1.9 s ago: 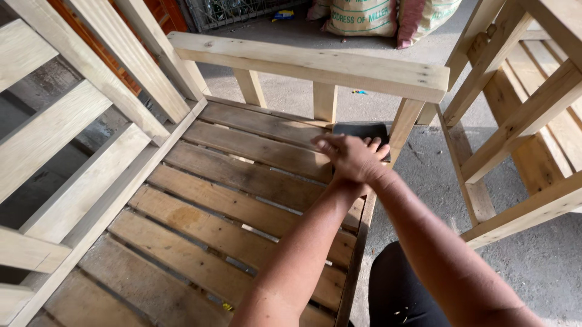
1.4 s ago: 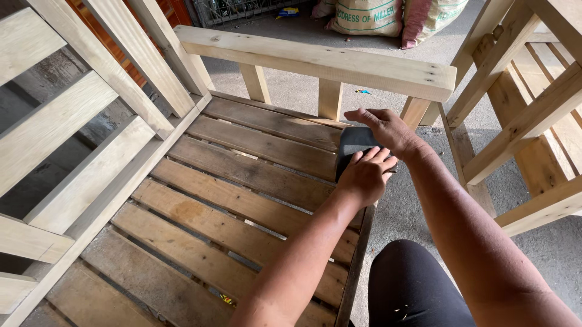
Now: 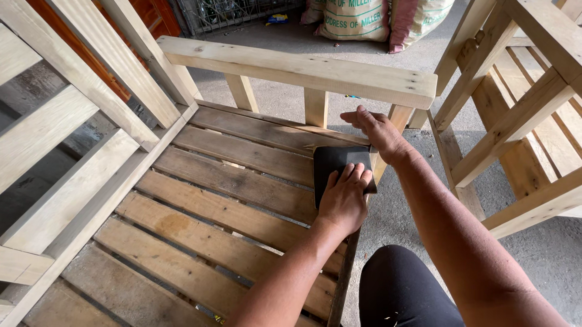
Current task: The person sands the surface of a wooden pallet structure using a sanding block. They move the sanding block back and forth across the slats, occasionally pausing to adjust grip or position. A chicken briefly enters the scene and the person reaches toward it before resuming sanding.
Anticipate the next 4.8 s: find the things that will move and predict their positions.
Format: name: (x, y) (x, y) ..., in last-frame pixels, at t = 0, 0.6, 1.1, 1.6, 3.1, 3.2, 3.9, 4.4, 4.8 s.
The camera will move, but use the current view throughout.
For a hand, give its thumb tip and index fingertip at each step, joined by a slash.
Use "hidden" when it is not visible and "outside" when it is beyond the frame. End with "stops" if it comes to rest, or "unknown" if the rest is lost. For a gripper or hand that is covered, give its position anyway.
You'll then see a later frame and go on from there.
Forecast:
black sandpaper sheet: (343, 172) (340, 190) (343, 195) (297, 198) (232, 189) (252, 198) (198, 183) (197, 185) (208, 195)
left hand: (368, 192)/(366, 170) (363, 209)/(365, 190) (360, 212)/(361, 197) (317, 210)/(317, 196) (252, 193)/(248, 183) (270, 202)/(266, 190) (219, 179)/(215, 170) (218, 182)/(213, 173) (226, 195)/(225, 185)
right hand: (361, 106)/(343, 116) (363, 114)/(342, 124) (360, 134)/(346, 135) (321, 166)/(315, 163) (306, 165)/(306, 165) (306, 165)/(305, 165) (304, 169)/(303, 168) (302, 173)/(301, 170) (284, 181)/(283, 167)

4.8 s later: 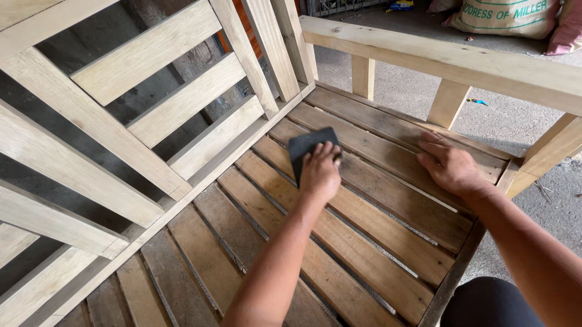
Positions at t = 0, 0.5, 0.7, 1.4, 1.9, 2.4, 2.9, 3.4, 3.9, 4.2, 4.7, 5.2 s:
black sandpaper sheet: (313, 153) (314, 149) (296, 132) (308, 104) (312, 98) (306, 100) (308, 98) (308, 100) (375, 135) (332, 111) (361, 127) (393, 146)
left hand: (334, 159)/(334, 147) (336, 155)/(336, 144) (323, 132)/(320, 116) (304, 115)/(317, 112) (308, 111)/(318, 114) (298, 111)/(309, 113) (298, 111)/(310, 114) (299, 114)/(310, 117) (369, 151)/(377, 160) (324, 128)/(336, 133) (348, 142)/(362, 148) (380, 164)/(393, 171)
right hand: (418, 159)/(417, 141) (406, 157)/(408, 137) (406, 151)/(408, 131) (402, 132)/(401, 118) (397, 127)/(394, 114) (392, 129)/(389, 117) (389, 127)/(387, 115) (391, 129)/(388, 117) (410, 125)/(403, 120) (451, 117)/(432, 113) (468, 122)/(434, 126) (499, 122)/(449, 120)

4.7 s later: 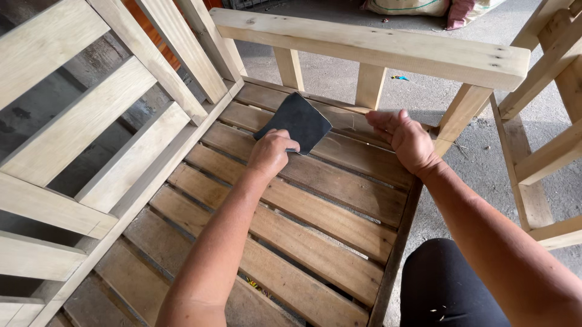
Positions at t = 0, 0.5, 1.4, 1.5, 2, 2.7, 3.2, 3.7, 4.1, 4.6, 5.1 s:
black sandpaper sheet: (296, 124) (332, 142) (393, 170) (367, 158) (382, 163) (330, 145) (341, 147) (390, 163) (265, 123) (258, 129) (276, 136)
left hand: (285, 144)/(301, 148) (322, 164)/(337, 169) (388, 195)/(396, 201) (355, 181)/(369, 189) (369, 187)/(379, 197) (322, 165)/(335, 171) (333, 167)/(346, 172) (384, 187)/(390, 194) (264, 134)/(275, 132) (270, 137)/(279, 134) (286, 143)/(295, 143)
right hand: (403, 106)/(370, 113) (433, 102)/(384, 105) (456, 107)/(398, 109) (454, 108)/(396, 110) (451, 109)/(396, 112) (449, 107)/(394, 111) (447, 107)/(397, 111) (444, 108)/(398, 113) stops

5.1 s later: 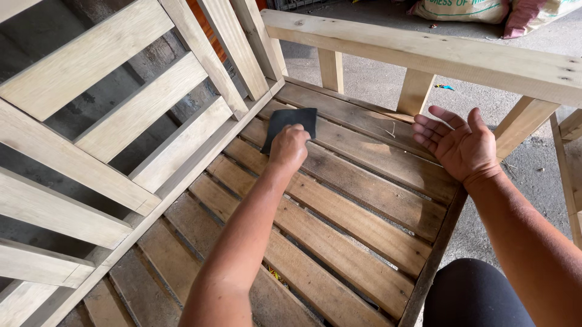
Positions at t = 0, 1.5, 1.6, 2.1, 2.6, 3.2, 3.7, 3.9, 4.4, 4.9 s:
black sandpaper sheet: (290, 128) (282, 128) (292, 134) (287, 128) (288, 131) (291, 135) (288, 131) (293, 138) (325, 161) (274, 140)
left hand: (300, 137)/(310, 137) (306, 133)/(310, 132) (311, 140)/(316, 139) (303, 136)/(311, 136) (305, 140)/(313, 138) (304, 142)/(313, 140) (304, 139)/(312, 137) (307, 142)/(316, 140) (353, 174)/(340, 150) (304, 132)/(282, 117)
right hand: (480, 107)/(430, 110) (484, 104)/(435, 107) (483, 103)/(434, 106) (482, 104)/(435, 108) (444, 115)/(416, 120) (370, 143)/(366, 134) stops

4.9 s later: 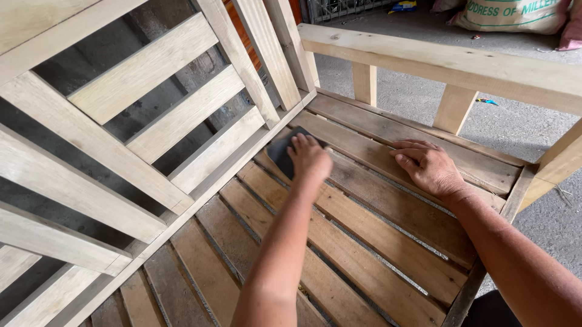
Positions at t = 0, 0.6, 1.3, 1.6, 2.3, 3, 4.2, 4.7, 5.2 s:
black sandpaper sheet: (295, 152) (302, 159) (300, 161) (288, 148) (288, 157) (298, 163) (304, 171) (283, 163) (279, 158)
left hand: (325, 146)/(304, 129) (333, 151)/(307, 136) (329, 153)/(306, 139) (311, 139)/(292, 125) (319, 146)/(297, 134) (326, 156)/(307, 138) (333, 167)/(311, 149) (311, 151)/(288, 142) (303, 146)/(284, 132)

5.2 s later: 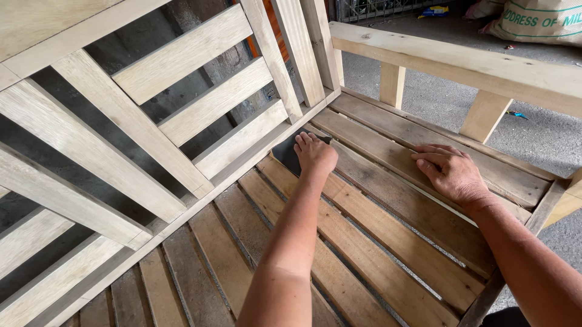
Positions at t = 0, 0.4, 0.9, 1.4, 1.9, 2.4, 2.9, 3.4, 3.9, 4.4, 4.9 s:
black sandpaper sheet: (299, 152) (307, 156) (332, 178) (339, 186) (335, 177) (322, 158) (337, 160) (351, 169) (345, 170) (341, 176) (337, 173)
left hand: (324, 142)/(306, 127) (336, 154)/(321, 136) (362, 184)/(352, 159) (368, 193)/(360, 166) (363, 181)/(351, 156) (355, 158)/(341, 137) (363, 160)/(354, 140) (382, 176)/(369, 151) (375, 173)/(362, 151) (370, 182)/(359, 159) (363, 180)/(357, 159)
right hand: (419, 163)/(415, 154) (417, 166)/(414, 157) (418, 167)/(415, 157) (417, 172)/(414, 160) (415, 172)/(413, 159) (419, 169)/(416, 159) (419, 172)/(417, 158) (422, 172)/(419, 157) (420, 177)/(421, 156) (419, 181)/(421, 158) (387, 164)/(382, 152)

